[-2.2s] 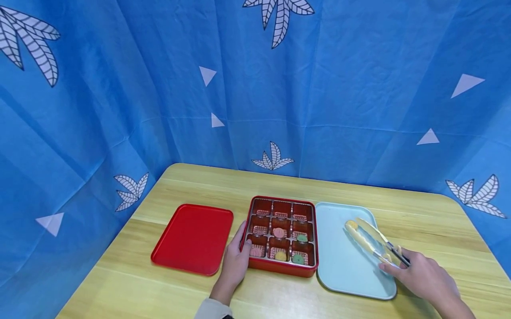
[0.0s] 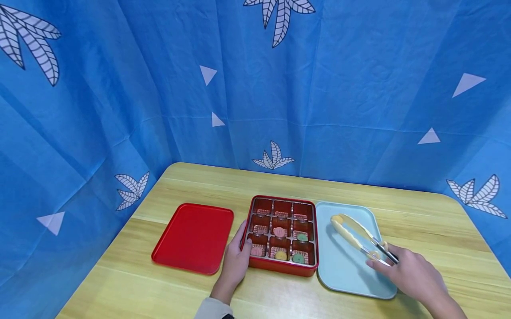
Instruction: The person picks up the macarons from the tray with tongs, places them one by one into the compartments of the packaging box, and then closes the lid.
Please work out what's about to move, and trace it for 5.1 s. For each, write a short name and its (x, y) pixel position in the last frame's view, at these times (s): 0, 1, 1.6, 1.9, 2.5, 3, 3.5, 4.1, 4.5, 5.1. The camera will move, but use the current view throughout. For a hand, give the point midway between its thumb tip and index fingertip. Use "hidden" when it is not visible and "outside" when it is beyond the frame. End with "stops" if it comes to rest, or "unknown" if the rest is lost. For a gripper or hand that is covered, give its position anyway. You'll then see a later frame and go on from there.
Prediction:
cream-tipped metal tongs: (370, 245) (359, 242) (347, 241) (340, 241) (328, 242) (315, 242) (306, 242) (299, 242) stops
yellow macaron: (338, 219) (325, 216) (311, 216) (304, 217) (293, 217) (279, 220) (270, 221) (264, 222) (263, 223) (261, 225)
right hand: (377, 261) (366, 259) (352, 257) (344, 256) (332, 254) (315, 248) (307, 246) (303, 245) stops

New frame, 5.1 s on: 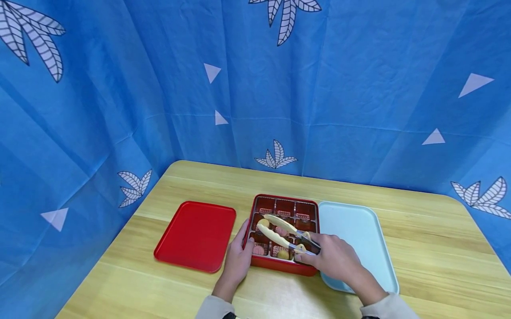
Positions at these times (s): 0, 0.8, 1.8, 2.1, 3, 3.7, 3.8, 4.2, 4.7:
cream-tipped metal tongs: (299, 242) (300, 242) (311, 245) (321, 245) (376, 248) (432, 252) (441, 254) (454, 271) (454, 273)
right hand: (304, 245) (304, 246) (312, 250) (320, 251) (374, 254) (426, 260) (434, 264) (450, 281) (452, 278)

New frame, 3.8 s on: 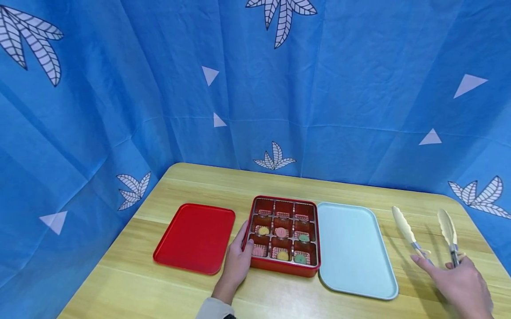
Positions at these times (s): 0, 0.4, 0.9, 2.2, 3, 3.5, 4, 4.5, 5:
cream-tipped metal tongs: (438, 253) (451, 270) (452, 272) (457, 272) stops
red square box lid: (196, 237) (196, 237) (196, 237) (196, 237) (197, 238) (198, 238) (197, 239) (195, 231) (206, 203)
left hand: (251, 228) (251, 228) (251, 228) (176, 207) (176, 222) (178, 223) (174, 225) (170, 220) (177, 195)
right hand: (432, 263) (448, 280) (450, 277) (229, 232) (216, 232) (223, 234) (219, 235) (224, 223) (238, 193)

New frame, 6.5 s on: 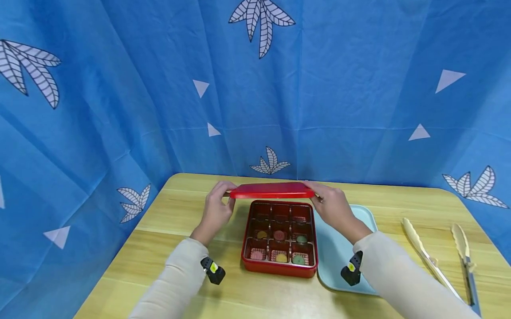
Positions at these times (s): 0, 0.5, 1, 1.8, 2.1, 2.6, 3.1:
red square box lid: (271, 191) (279, 210) (281, 225) (280, 232) stops
left hand: (238, 192) (248, 211) (249, 224) (248, 234) (246, 232) (256, 214) (260, 219)
right hand: (305, 188) (313, 212) (312, 229) (310, 239) (311, 237) (306, 220) (304, 223)

